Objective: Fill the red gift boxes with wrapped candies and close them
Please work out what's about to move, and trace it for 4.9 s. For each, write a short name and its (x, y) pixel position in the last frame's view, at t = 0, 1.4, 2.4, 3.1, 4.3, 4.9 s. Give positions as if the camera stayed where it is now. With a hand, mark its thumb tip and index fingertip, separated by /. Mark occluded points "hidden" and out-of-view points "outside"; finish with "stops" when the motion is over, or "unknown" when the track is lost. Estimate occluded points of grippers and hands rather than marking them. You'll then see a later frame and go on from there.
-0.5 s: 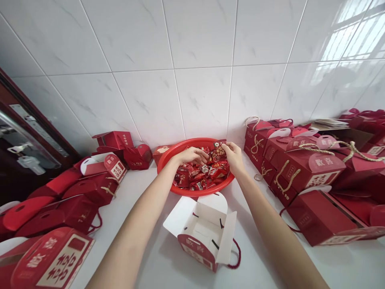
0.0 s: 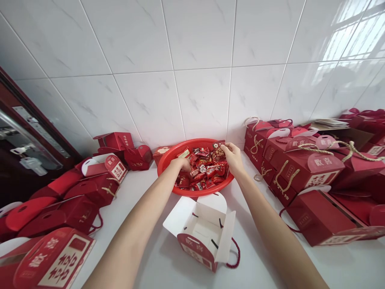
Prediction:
left hand: (190, 175)/(191, 168) (188, 166)/(188, 163) unknown
right hand: (220, 143)/(220, 146) (220, 144)/(219, 147) (220, 145)/(219, 147) (219, 145)/(218, 147) (217, 146)/(218, 151) (211, 151)/(216, 147)

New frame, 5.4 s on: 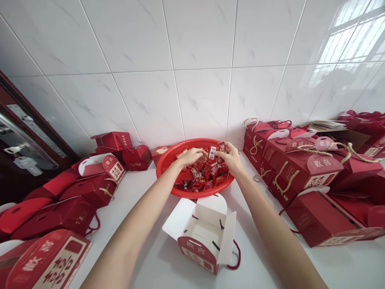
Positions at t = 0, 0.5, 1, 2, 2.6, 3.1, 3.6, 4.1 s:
left hand: (204, 158)/(206, 158) (193, 170)/(193, 167) (203, 164)/(201, 163) (206, 156)/(205, 151) (199, 161)/(203, 160) (201, 164)/(208, 153) (204, 158)/(200, 159) (202, 151)/(198, 155)

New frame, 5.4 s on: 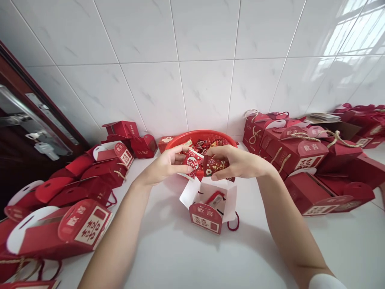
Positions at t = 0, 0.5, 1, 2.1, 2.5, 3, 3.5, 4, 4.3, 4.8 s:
red gift box with double-happiness label: (209, 208) (209, 208) (209, 208) (206, 206) (207, 204) (206, 206) (206, 207) (205, 206) (202, 206) (199, 208)
dark red candy packet with gold lettering: (217, 166) (211, 182) (210, 200) (210, 200) (210, 200) hidden hidden hidden hidden hidden
red and white candy packet: (192, 162) (191, 216) (197, 197) (200, 198) (200, 198) hidden hidden hidden hidden hidden
left hand: (195, 170)/(195, 153) (186, 222)/(200, 214) (194, 199)/(205, 188) (192, 187)/(192, 189) (195, 192)/(193, 186) (211, 208)/(207, 198) (201, 202)/(200, 175) (199, 203)/(201, 196) (196, 206)/(191, 196) (195, 208)/(188, 198)
right hand: (212, 179)/(206, 167) (205, 188)/(205, 183) (209, 189)/(201, 188) (215, 191)/(215, 194) (225, 182)/(229, 179) (217, 192)/(211, 190) (215, 195)/(212, 194) (222, 190)/(224, 195) (218, 203)/(221, 200) (215, 194)/(213, 181)

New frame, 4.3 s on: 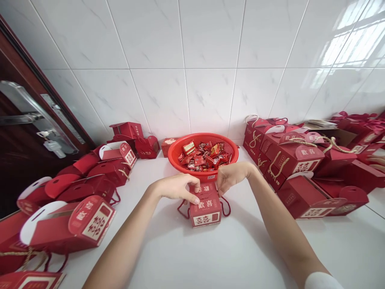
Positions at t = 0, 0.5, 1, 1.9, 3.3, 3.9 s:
red gift box with double-happiness label: (205, 206) (202, 206) (203, 191) (247, 162) (323, 178) (330, 183)
left hand: (199, 205)/(194, 195) (198, 206)/(191, 197) (197, 166)/(201, 154) (200, 156)/(197, 153) (200, 166)/(200, 166) (200, 165)/(200, 167)
right hand: (220, 202)/(222, 200) (218, 193)/(216, 180) (211, 166)/(213, 163) (254, 120)/(255, 131) (333, 147)/(338, 155) (333, 165)/(350, 154)

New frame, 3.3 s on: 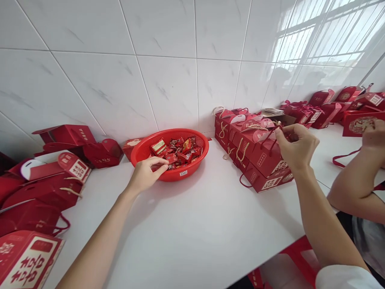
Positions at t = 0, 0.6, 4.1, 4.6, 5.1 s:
red gift box with round emblem: (67, 136) (67, 136) (184, 203) (189, 216) (191, 215)
left hand: (167, 165)/(169, 165) (168, 165)/(168, 166) (180, 180)/(188, 180) (190, 186)/(193, 193) (190, 187)/(169, 196)
right hand: (277, 131)/(281, 136) (276, 145)/(286, 135) unknown

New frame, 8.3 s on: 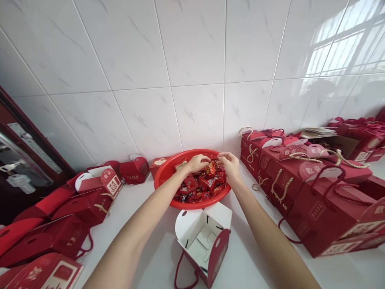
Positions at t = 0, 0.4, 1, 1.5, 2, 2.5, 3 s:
left hand: (209, 168)/(212, 165) (201, 172)/(201, 173) (217, 191)/(222, 179) (214, 192)/(220, 180) (202, 167)/(206, 163) (205, 162)/(206, 156) (206, 162)/(202, 155)
right hand: (220, 158)/(220, 157) (220, 159)/(219, 157) (219, 159)/(218, 158) (218, 160)/(217, 159) (218, 160)/(216, 158) (208, 162)/(210, 162) (212, 159)/(215, 158)

